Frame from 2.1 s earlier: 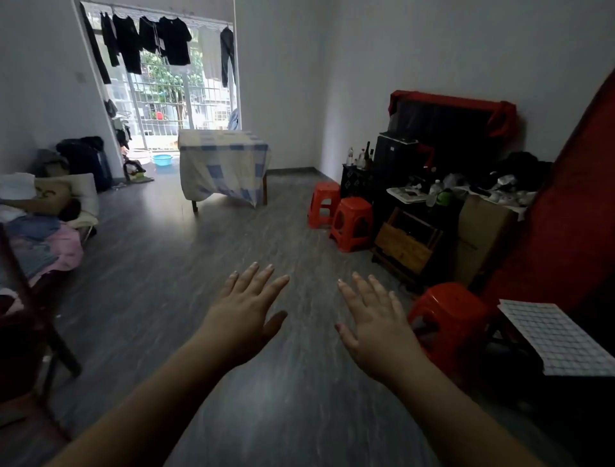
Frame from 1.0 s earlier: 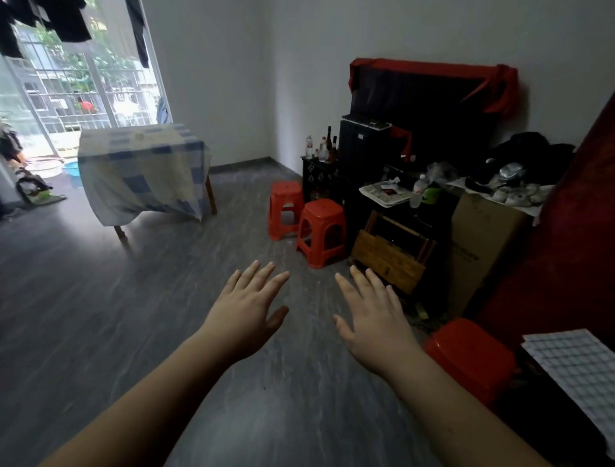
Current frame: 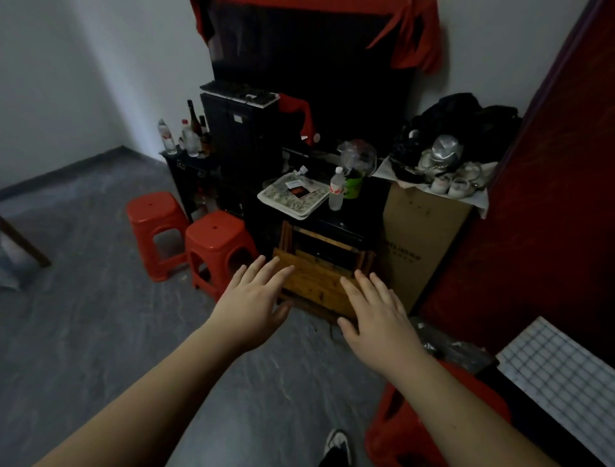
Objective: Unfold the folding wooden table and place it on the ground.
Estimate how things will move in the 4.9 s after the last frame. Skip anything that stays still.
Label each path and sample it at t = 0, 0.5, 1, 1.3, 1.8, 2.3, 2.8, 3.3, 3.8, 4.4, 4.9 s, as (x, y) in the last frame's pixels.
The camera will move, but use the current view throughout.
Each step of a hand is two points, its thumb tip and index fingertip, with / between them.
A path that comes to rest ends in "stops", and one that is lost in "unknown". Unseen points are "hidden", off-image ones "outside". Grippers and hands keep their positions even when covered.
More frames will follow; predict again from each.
folding wooden table: (317, 277) (317, 277) (317, 277) (317, 277) (317, 278) (306, 286) (263, 279) (137, 340) outside outside outside
left hand: (292, 299)/(293, 261) (308, 228)/(306, 210) (302, 224)/(303, 212) (309, 237)/(314, 225) (310, 243)/(312, 241) (294, 255)/(295, 253) (244, 250)/(240, 249) (61, 328)/(43, 335) outside outside outside
right hand: (339, 313)/(345, 272) (338, 242)/(339, 222) (328, 228)/(331, 217) (331, 242)/(333, 232) (328, 250)/(331, 249) (318, 257)/(322, 257) (272, 236)/(276, 234) (118, 278)/(129, 263) outside outside outside

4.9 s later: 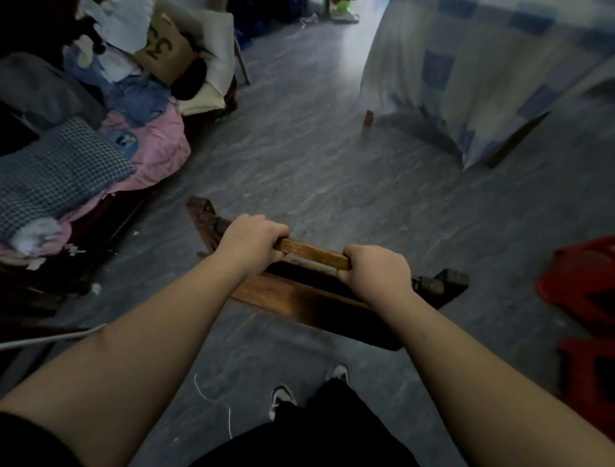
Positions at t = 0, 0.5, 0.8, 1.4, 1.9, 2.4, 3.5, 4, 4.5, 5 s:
folding wooden table: (312, 289) (312, 247) (318, 237) (327, 227) (324, 233) (322, 235) (318, 262) (321, 260) (322, 261) (315, 263)
left hand: (283, 253)/(279, 245) (301, 214)/(305, 207) (307, 205)/(318, 187) (309, 225)/(318, 219) (298, 244)/(310, 238) (314, 289)/(322, 263) (315, 299)/(309, 272) (316, 299)/(308, 275) (311, 302)/(309, 280) (297, 297)/(295, 277)
right hand: (338, 266)/(351, 269) (323, 242)/(324, 242) (321, 225)/(324, 231) (332, 213)/(327, 222) (325, 227)/(322, 235) (320, 244)/(322, 240) (313, 300)/(317, 281) (313, 294)/(320, 284) (322, 306)/(310, 308) (332, 300)/(318, 302)

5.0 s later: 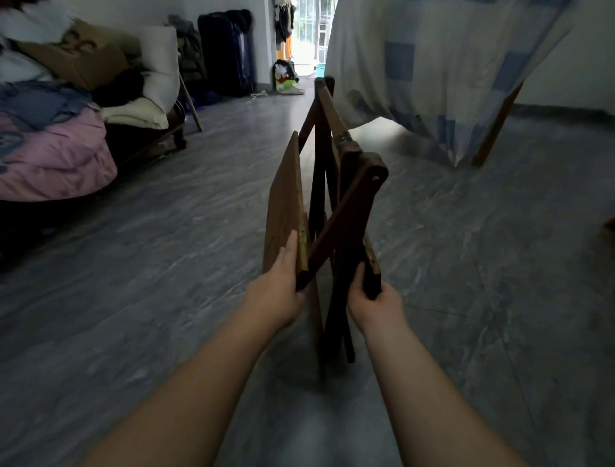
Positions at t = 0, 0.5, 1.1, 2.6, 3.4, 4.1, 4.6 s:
folding wooden table: (324, 221) (318, 203) (332, 181) (356, 125) (387, 111) (357, 139) (354, 165)
left hand: (301, 290)/(292, 229) (251, 290)/(231, 264) (210, 213)/(216, 223) (244, 107)/(247, 123) (313, 77)/(306, 95) (325, 137)/(322, 158) (318, 174)/(314, 195)
right hand: (383, 263)/(351, 282) (412, 244)/(401, 238) (454, 226)/(435, 228) (497, 123)/(491, 110) (484, 89)/(482, 81) (429, 133)/(422, 144) (416, 184)/(411, 203)

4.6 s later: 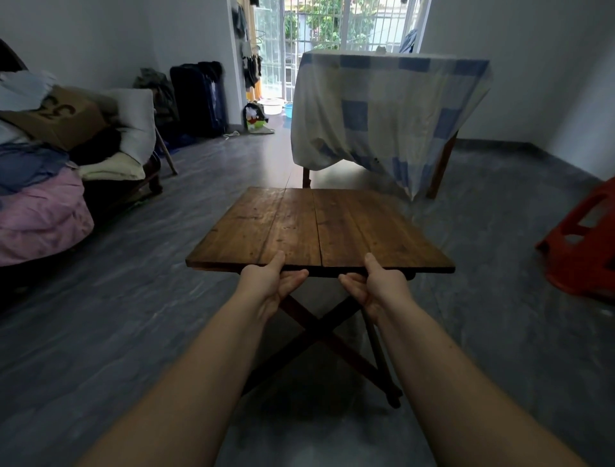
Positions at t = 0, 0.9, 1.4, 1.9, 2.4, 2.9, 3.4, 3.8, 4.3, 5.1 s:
folding wooden table: (318, 224) (315, 260) (315, 265) stops
left hand: (286, 253)/(285, 266) (274, 323)/(277, 329) (273, 335)/(281, 343) (279, 339)/(300, 371) (296, 342)/(294, 301) (282, 349)/(303, 310) (275, 360)/(298, 310) (242, 344)/(258, 292) (243, 323)/(213, 292) (235, 349)/(210, 308)
right hand: (362, 255)/(362, 266) (364, 329)/(355, 335) (364, 339)/(349, 350) (358, 347)/(332, 374) (330, 360)/(334, 306) (354, 355)/(337, 307) (354, 357)/(338, 310) (356, 357)/(347, 303) (367, 328)/(401, 297) (375, 364)/(416, 327)

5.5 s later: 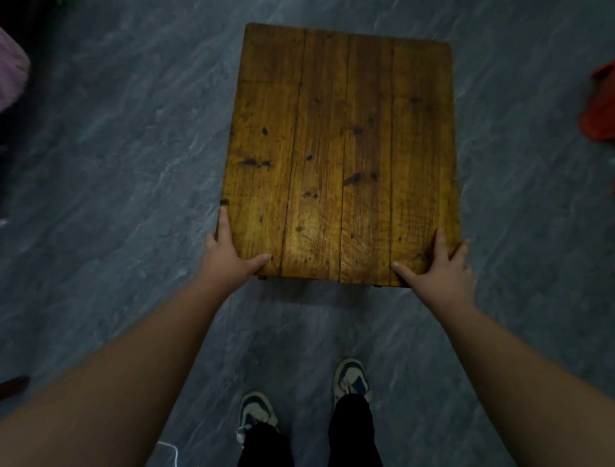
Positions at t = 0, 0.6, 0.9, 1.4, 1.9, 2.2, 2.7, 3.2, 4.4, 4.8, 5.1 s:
left hand: (269, 254)/(220, 206) (316, 283)/(315, 229) (282, 266)/(314, 228) (263, 270)/(290, 219) (175, 200)/(211, 165) (187, 147)/(226, 122) (234, 108)/(277, 89) (234, 108)/(275, 103) (286, 120)/(326, 109) (311, 75)/(347, 65) (331, 26)/(366, 25)
right hand: (393, 262)/(442, 229) (357, 282)/(374, 239) (384, 283)/(374, 236) (354, 290)/(362, 241) (250, 247)/(286, 217) (232, 216)/(274, 193) (226, 152)/(270, 149) (229, 151)/(264, 167) (284, 178)/(324, 178) (292, 149)/(336, 153) (313, 83)/(352, 99)

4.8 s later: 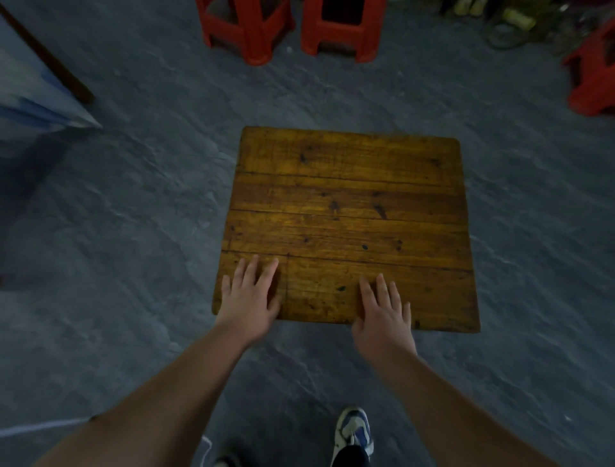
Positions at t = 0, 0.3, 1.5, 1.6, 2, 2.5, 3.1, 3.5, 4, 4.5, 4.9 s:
left hand: (280, 293)/(274, 256) (227, 269)/(231, 233) (231, 214)/(262, 210) (234, 213)/(261, 211) (264, 215)/(291, 213) (302, 221)/(331, 220) (314, 214)/(343, 214) (317, 213)/(346, 211) (331, 192)/(360, 190) (375, 183)/(411, 172) (392, 199)/(432, 189)
right hand: (358, 316)/(365, 274) (298, 291)/(317, 255) (230, 229)/(262, 232) (228, 226)/(261, 235) (259, 227)/(291, 235) (299, 235)/(331, 245) (311, 228)/(342, 237) (312, 228)/(342, 239) (328, 231)/(358, 244) (362, 240)/(394, 257) (391, 238)/(425, 255)

